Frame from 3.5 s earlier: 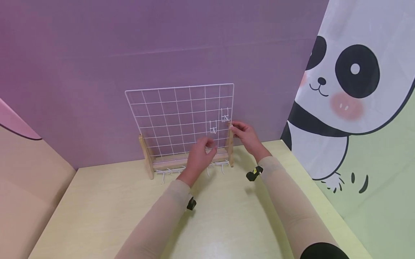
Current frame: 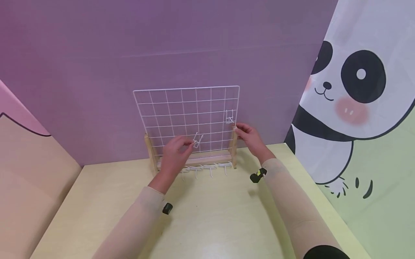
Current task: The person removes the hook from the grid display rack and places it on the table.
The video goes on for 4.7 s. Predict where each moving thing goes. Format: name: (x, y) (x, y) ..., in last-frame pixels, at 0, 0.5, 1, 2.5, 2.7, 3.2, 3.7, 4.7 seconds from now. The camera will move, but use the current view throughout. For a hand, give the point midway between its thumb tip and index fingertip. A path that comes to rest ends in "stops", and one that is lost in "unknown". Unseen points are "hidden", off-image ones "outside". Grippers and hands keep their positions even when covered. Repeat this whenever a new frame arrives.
small white wire hook: (197, 142) (183, 152) (170, 161) (171, 176) (171, 177) (173, 179) (173, 179) (174, 183)
left hand: (188, 143) (173, 155) (161, 163) (164, 173) (164, 174) (165, 177) (166, 180) (169, 182)

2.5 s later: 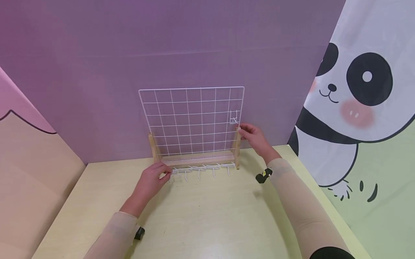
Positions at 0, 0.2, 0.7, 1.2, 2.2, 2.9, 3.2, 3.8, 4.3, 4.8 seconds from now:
left hand: (167, 172) (167, 173) (168, 176) (169, 179) (172, 182) (171, 180) (172, 180) (178, 172) (196, 156) (211, 140)

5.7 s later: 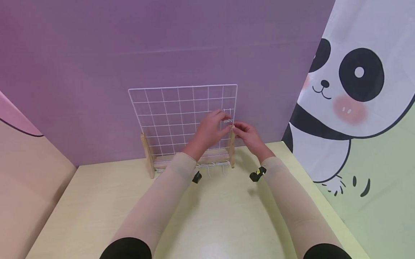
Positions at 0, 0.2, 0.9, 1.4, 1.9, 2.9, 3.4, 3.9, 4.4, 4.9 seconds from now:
small white wire hook: (228, 117) (228, 117) (227, 117) (227, 116) (228, 114) (215, 130) (204, 139) (200, 145) (201, 151) (199, 158)
left hand: (225, 124) (226, 124) (226, 122) (224, 118) (223, 118) (207, 133) (197, 141) (193, 147) (193, 152) (192, 157)

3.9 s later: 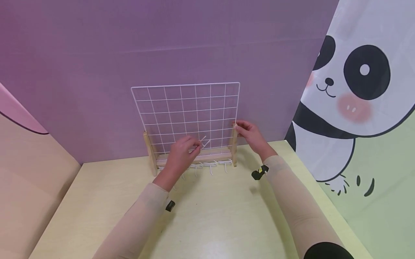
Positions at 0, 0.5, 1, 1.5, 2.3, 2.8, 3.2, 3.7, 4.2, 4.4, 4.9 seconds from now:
small white wire hook: (202, 144) (203, 150) (201, 157) (201, 163) (201, 171) (203, 172) (205, 170) (206, 171) stops
left hand: (195, 146) (195, 150) (195, 155) (194, 162) (195, 169) (195, 169) (197, 169) (199, 171) stops

